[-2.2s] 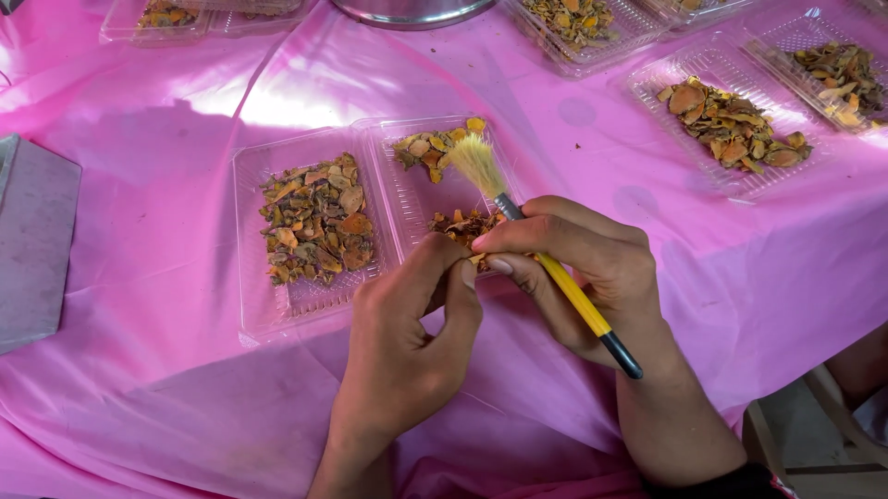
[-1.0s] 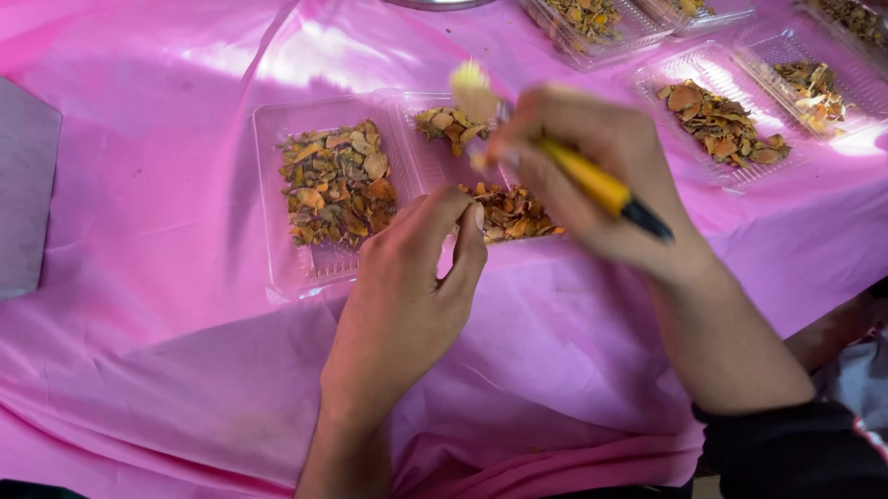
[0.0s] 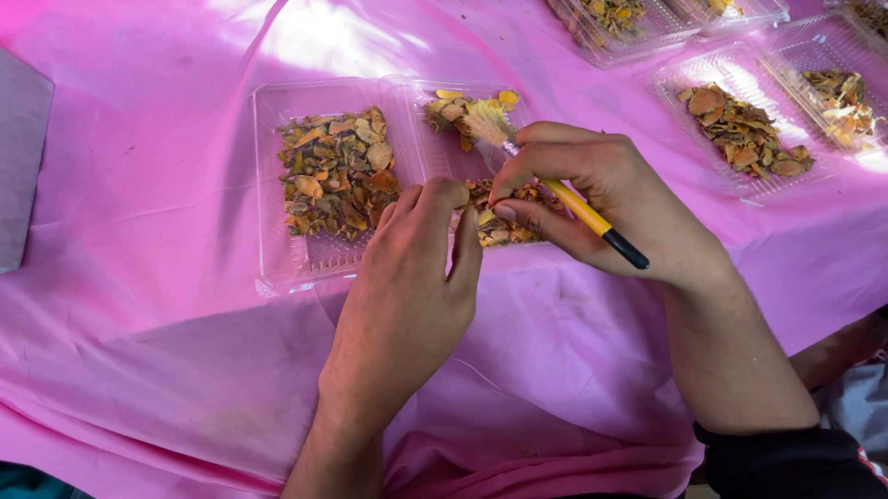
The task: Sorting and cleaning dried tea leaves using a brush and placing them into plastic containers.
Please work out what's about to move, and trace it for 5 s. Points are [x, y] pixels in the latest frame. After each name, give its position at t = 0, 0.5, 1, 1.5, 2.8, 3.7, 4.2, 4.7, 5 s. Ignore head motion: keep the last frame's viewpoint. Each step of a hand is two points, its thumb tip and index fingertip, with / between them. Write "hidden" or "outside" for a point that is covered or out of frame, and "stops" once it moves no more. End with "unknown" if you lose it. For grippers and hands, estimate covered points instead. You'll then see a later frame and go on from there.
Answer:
yellow-handled paintbrush: [549, 183] [563, 187] [633, 236] [619, 251] [597, 226] [619, 204] [499, 33] [592, 141] [604, 154]
dried tea leaf piece: [486, 216] [499, 213] [472, 180] [469, 177] [526, 218] [522, 205] hidden hidden hidden
left hand: [474, 225]/[469, 237] [479, 231]/[474, 251] [453, 211]/[455, 220] [446, 204]/[456, 216] [504, 224]/[509, 238] [506, 223]/[512, 228] unknown
right hand: [495, 205]/[493, 203] [509, 200]/[509, 205] [587, 238]/[583, 200] [575, 234]/[561, 203] [550, 223]/[541, 204] [581, 207]/[540, 177] [464, 37]/[465, 51] [554, 163]/[542, 166] [558, 200]/[551, 182]

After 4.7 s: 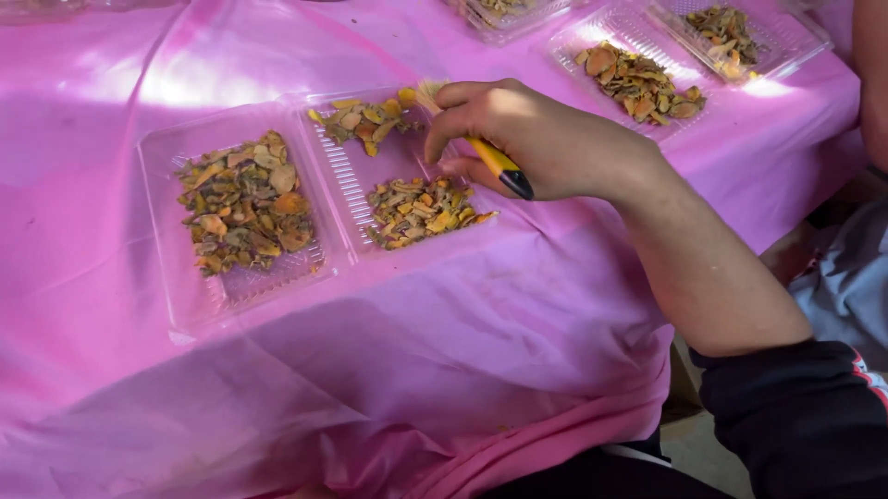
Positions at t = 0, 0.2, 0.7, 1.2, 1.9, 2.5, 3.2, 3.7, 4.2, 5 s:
yellow-handled paintbrush: [473, 139] [486, 149] [462, 133] [425, 160] [424, 171] [455, 171] [445, 203] [516, 242] [462, 264] [486, 223]
dried tea leaf piece: hidden hidden hidden hidden hidden [402, 187] [389, 198] [362, 201] [345, 194] [375, 205]
left hand: [349, 227]/[364, 230] [359, 148]/[362, 149] [305, 260]/[310, 256] unknown
right hand: [443, 166]/[433, 171] [453, 202]/[443, 185] [430, 151]/[412, 163] [402, 196]/[411, 198] [405, 183]/[384, 191] [416, 177]/[399, 168] [401, 198]/[396, 192] [473, 243]/[506, 165] [438, 272]/[427, 236] [443, 221]/[430, 201]

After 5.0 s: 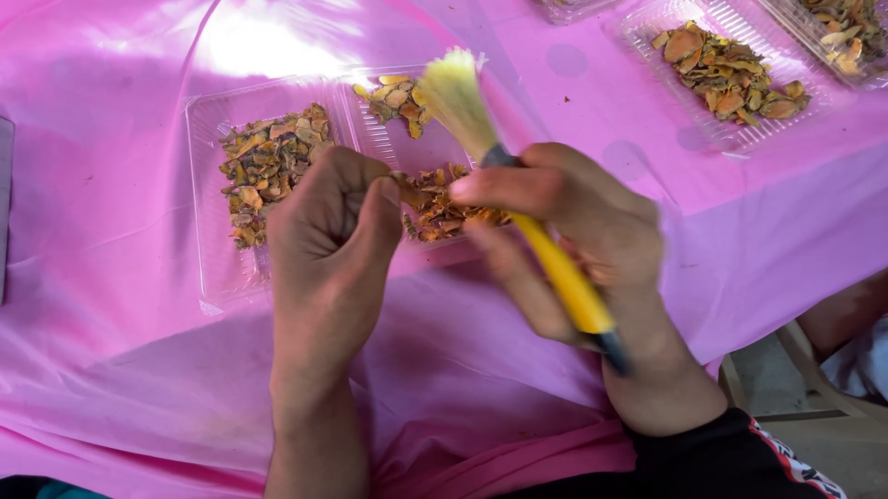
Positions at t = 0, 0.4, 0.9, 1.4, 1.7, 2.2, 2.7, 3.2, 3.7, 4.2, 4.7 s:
yellow-handled paintbrush: [526, 219] [520, 190] [509, 208] [553, 250] [541, 204] [423, 153] [429, 82] [465, 170] [491, 163] [536, 205] [511, 297]
dried tea leaf piece: [408, 189] [416, 189] [443, 205] [398, 172] [383, 173] [362, 170] hidden hidden hidden hidden hidden
dried tea leaf piece: hidden hidden hidden hidden hidden hidden hidden hidden [412, 191] [383, 199] [384, 186]
left hand: [388, 183]/[402, 209] [409, 196]/[407, 216] [438, 224]/[440, 231] [388, 193]/[395, 220] [379, 191]/[391, 202] [368, 204]/[371, 215] [398, 217]/[397, 242] [406, 216]/[399, 243] [402, 209]/[412, 211] [368, 216]/[362, 238] [368, 204]/[377, 215]
right hand: [478, 213]/[465, 190] [463, 188]/[453, 183] [463, 201]/[461, 177] [493, 244]/[491, 206] [481, 188]/[454, 173] [359, 169]/[357, 172] [388, 82]/[373, 90] [427, 206]/[421, 214] [419, 186]/[411, 177] [471, 184]/[472, 127] [467, 266]/[439, 243]

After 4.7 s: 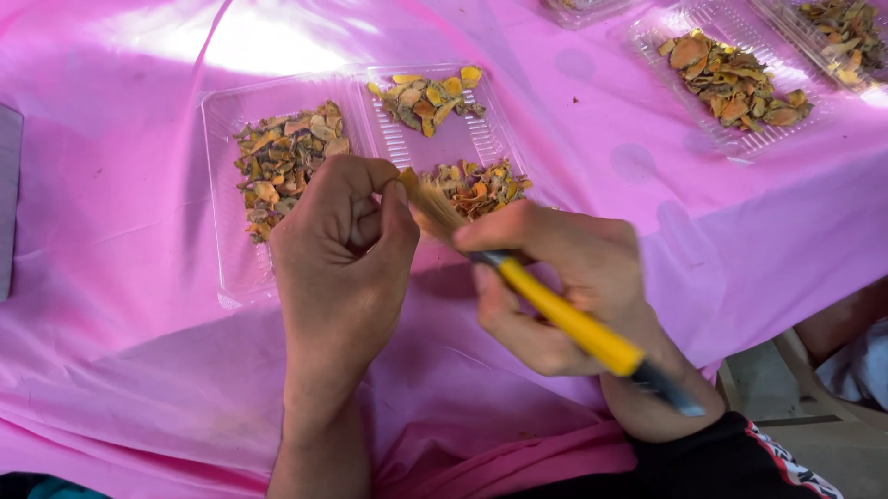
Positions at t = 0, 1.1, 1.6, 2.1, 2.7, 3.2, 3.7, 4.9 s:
yellow-handled paintbrush: [536, 291] [530, 220] [525, 219] [555, 259] [547, 258] [490, 93] [545, 159] [523, 169]
dried tea leaf piece: [409, 182] [455, 212] [453, 210] [416, 185] [407, 183] hidden hidden hidden
left hand: [392, 199]/[403, 210] [433, 217]/[431, 206] [447, 237]/[438, 248] [405, 217]/[398, 236] [400, 210]/[398, 227] [433, 229]/[415, 228] [442, 257]/[426, 265] [446, 221]/[450, 232]
right hand: [492, 261]/[467, 237] [473, 217]/[470, 204] [466, 214]/[460, 195] [502, 248]/[494, 220] [487, 238]/[463, 233] [418, 104]/[441, 111] [498, 194]/[478, 188] [461, 217]/[459, 201]

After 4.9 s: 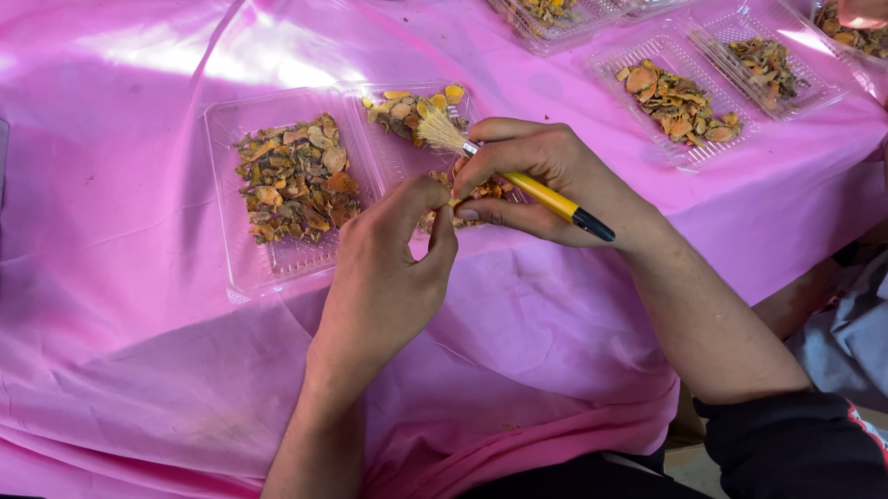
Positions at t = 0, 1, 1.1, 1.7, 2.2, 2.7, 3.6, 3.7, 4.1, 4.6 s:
yellow-handled paintbrush: [511, 173] [511, 182] [520, 183] [585, 264] [589, 265] [544, 211] [582, 252] [602, 267] [593, 209] [464, 69]
curled orange tea leaf piece: [455, 204] [439, 194] [446, 185] [438, 200] [438, 201] [476, 215] [452, 196] [457, 187] [439, 176] hidden
left hand: [444, 219]/[449, 228] [431, 211]/[432, 218] [438, 207]/[434, 218] [423, 221]/[411, 229] [423, 222]/[415, 234] [470, 217]/[450, 245] [451, 221]/[447, 228] [450, 222]/[449, 224] [435, 203]/[430, 217] [426, 225]/[426, 235]
right hand: [457, 216]/[455, 201] [453, 192]/[456, 186] [458, 186]/[463, 179] [510, 245]/[512, 205] [537, 254]/[516, 235] [483, 214]/[484, 198] [543, 243]/[551, 199] [535, 249]/[528, 221] [531, 213]/[515, 194] [411, 64]/[435, 93]

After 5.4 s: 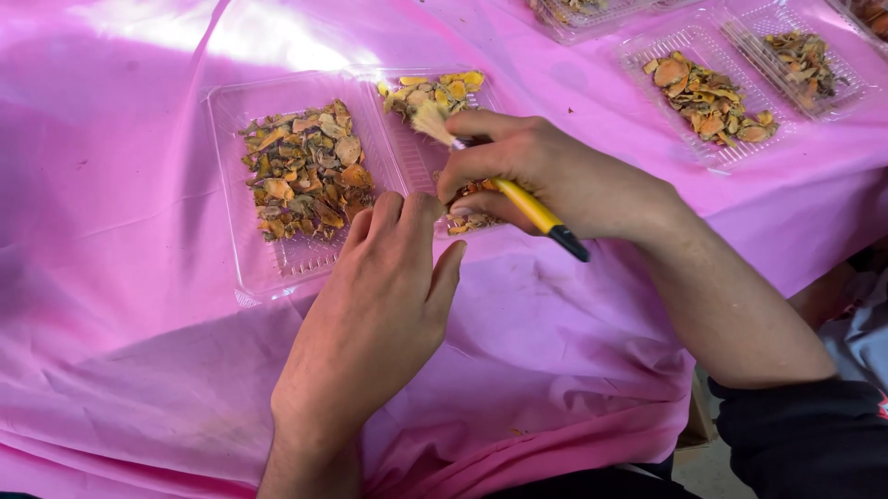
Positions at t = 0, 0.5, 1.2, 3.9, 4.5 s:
yellow-handled paintbrush: [498, 179] [553, 175] [630, 241] [530, 61] [568, 174]
left hand: [456, 251]/[446, 239] [451, 221]/[448, 224] [436, 218]/[425, 239] [477, 245]/[442, 244] [487, 241]/[439, 238]
right hand: [448, 206]/[447, 211] [497, 175]/[477, 166] [554, 223]/[547, 183] [488, 60]/[464, 80] [518, 207]/[532, 206]

